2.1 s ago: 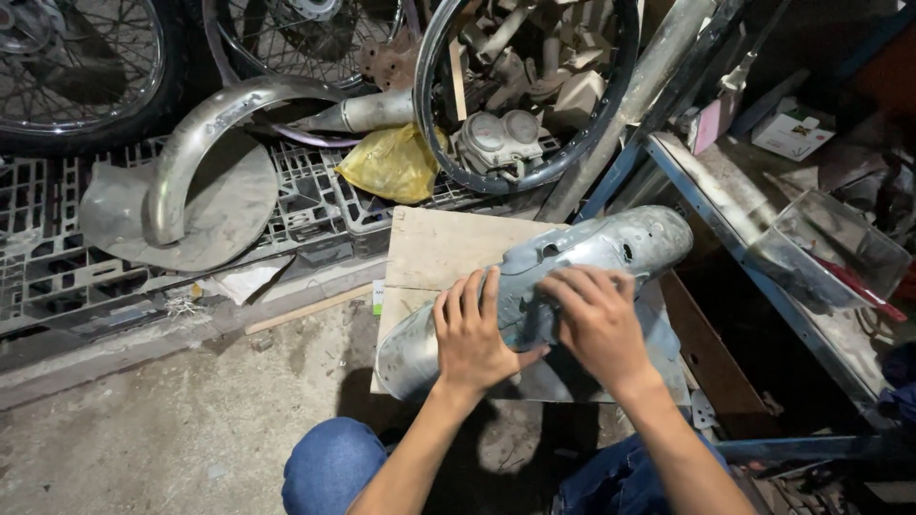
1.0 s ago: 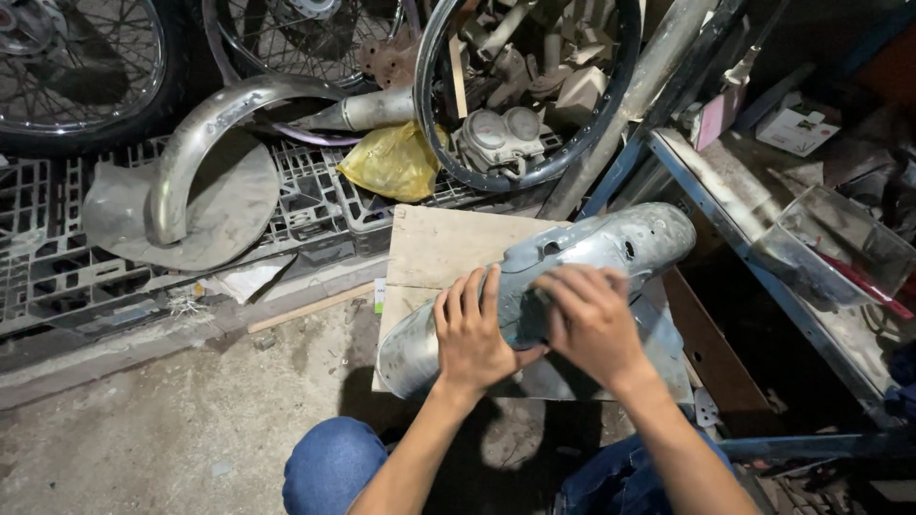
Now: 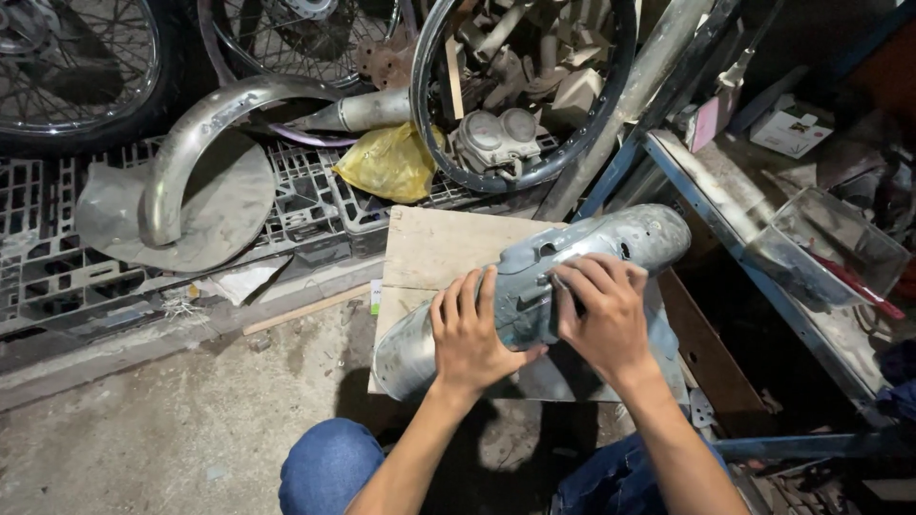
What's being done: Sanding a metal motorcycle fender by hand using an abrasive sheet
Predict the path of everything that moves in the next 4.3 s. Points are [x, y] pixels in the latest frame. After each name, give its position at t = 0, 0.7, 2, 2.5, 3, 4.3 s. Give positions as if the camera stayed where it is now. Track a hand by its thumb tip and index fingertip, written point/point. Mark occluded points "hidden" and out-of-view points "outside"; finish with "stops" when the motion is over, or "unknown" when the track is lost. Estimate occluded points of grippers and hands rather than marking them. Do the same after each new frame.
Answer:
small dark abrasive sheet: [574, 296] [545, 308] [558, 298] [551, 302] [535, 314] [565, 299]
left hand: [557, 344]/[493, 267] [544, 350]/[493, 268] [551, 338]/[495, 267] [550, 349]/[492, 268] [516, 320]/[494, 266] [556, 346]/[493, 269]
right hand: [562, 282]/[551, 272] [528, 305]/[519, 294] [546, 300]/[533, 283] [531, 308]/[522, 288] [518, 313]/[507, 299] [548, 296]/[539, 279]

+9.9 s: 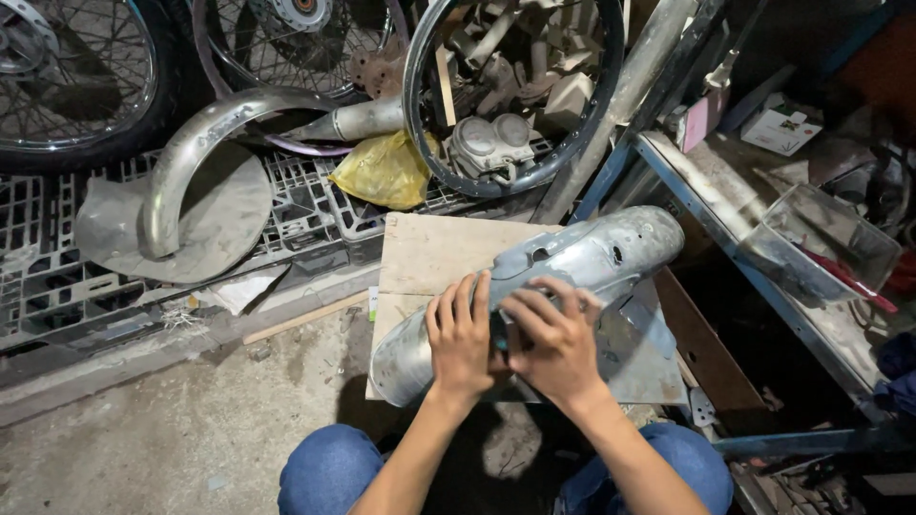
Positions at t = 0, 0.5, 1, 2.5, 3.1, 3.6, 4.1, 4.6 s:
small dark abrasive sheet: [530, 315] [530, 315] [529, 317] [537, 314] [559, 301] [552, 304] [559, 301] [569, 297]
left hand: [497, 303]/[488, 268] [526, 323]/[488, 271] [503, 306]/[488, 274] [499, 324]/[489, 270] [545, 351]/[490, 273] [547, 354]/[489, 272] [548, 352]/[490, 273] [545, 341]/[491, 270]
right hand: [508, 324]/[499, 302] [513, 322]/[501, 304] [510, 328]/[495, 311] [519, 315]/[504, 308] [545, 303]/[531, 283] [533, 308]/[526, 284] [542, 299]/[532, 282] [551, 295]/[544, 278]

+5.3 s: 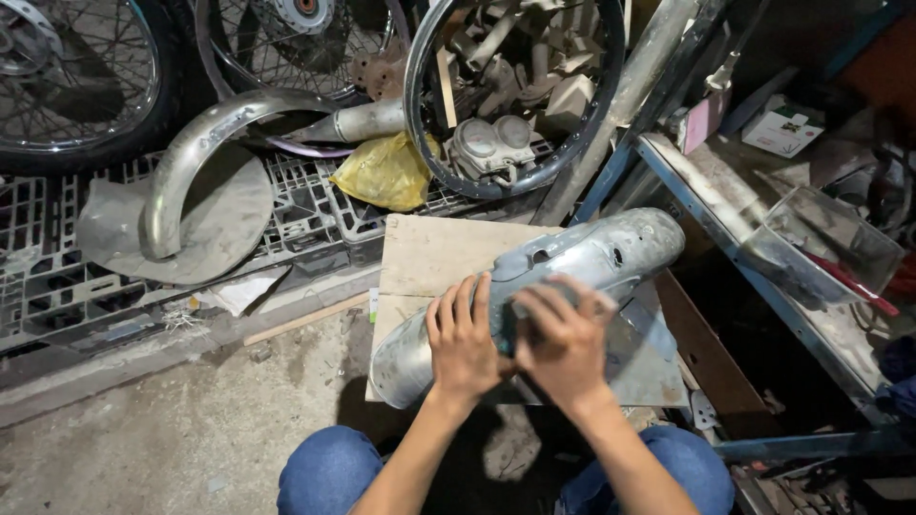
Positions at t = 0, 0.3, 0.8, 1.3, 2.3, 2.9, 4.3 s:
grey metal motorcycle fender with bracket: [527, 296] [521, 297] [522, 299] [521, 300] [525, 298] [548, 281] [519, 231]
small dark abrasive sheet: [538, 310] [567, 298] [571, 300] [568, 302] [612, 296] [638, 293] [574, 229]
left hand: [499, 311]/[489, 270] [542, 354]/[485, 273] [541, 356]/[486, 274] [544, 353]/[485, 275] [532, 360]/[484, 275] [521, 360]/[509, 260] [491, 329]/[451, 242]
right hand: [518, 323]/[511, 294] [550, 300]/[542, 280] [552, 299]/[544, 283] [552, 302]/[542, 285] [604, 292]/[592, 274] [634, 294]/[636, 286] [570, 236]/[561, 222]

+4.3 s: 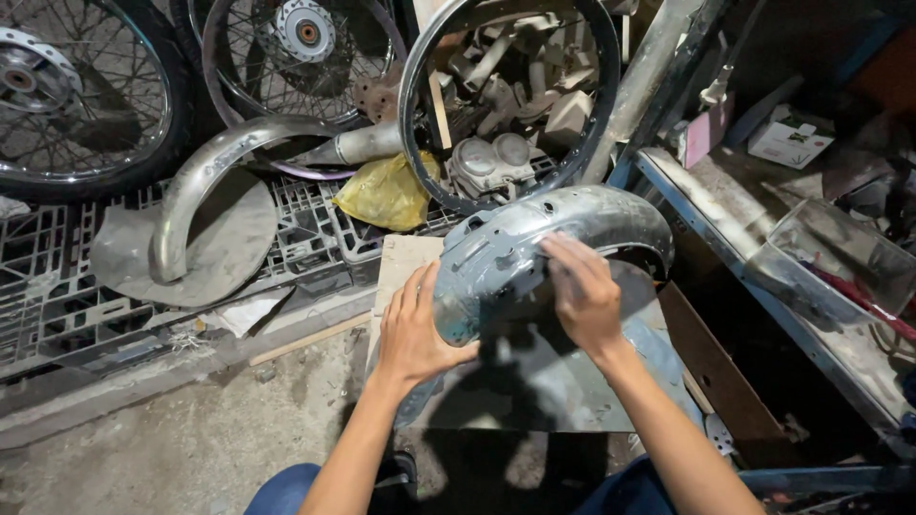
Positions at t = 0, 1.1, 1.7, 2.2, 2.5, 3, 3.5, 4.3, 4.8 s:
grey metal motorcycle fender with bracket: [504, 249] [509, 224] [513, 223] [513, 220] [513, 220] [511, 223] stops
small dark abrasive sheet: [551, 248] [556, 222] [553, 227] [555, 235] [584, 226] [559, 225] [550, 230] [563, 223] [553, 226]
left hand: [476, 347]/[436, 260] [465, 328]/[425, 252] stops
right hand: [548, 254]/[538, 240] [542, 241]/[549, 213] [532, 247]/[539, 214] [528, 251]/[537, 217] [576, 235]/[573, 212] [549, 238]/[548, 223] [543, 239]/[537, 230] [554, 233]/[547, 223] [550, 234]/[544, 224]

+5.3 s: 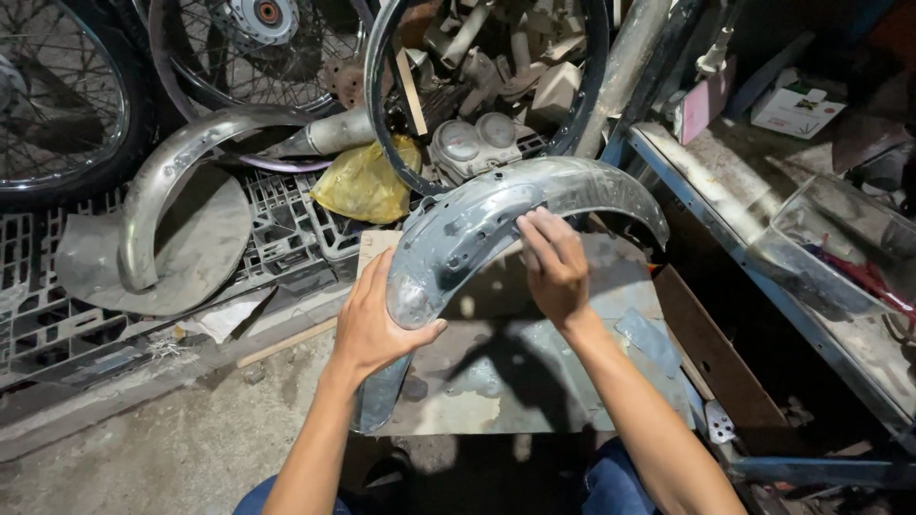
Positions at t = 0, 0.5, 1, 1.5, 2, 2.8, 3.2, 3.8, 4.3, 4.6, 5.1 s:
small dark abrasive sheet: [531, 220] [523, 224] [519, 227] [510, 234] [509, 237] [537, 213] [524, 220] [527, 215] [527, 216] [496, 246] [498, 242]
right hand: [526, 234]/[518, 217] [518, 238]/[509, 226] [517, 241]/[507, 230] [503, 248]/[496, 239] [502, 249]/[493, 241] [536, 221]/[525, 212] [521, 231]/[510, 221] [521, 228]/[513, 217] [523, 230]/[514, 217] [490, 262]/[481, 252] [492, 258]/[483, 247]

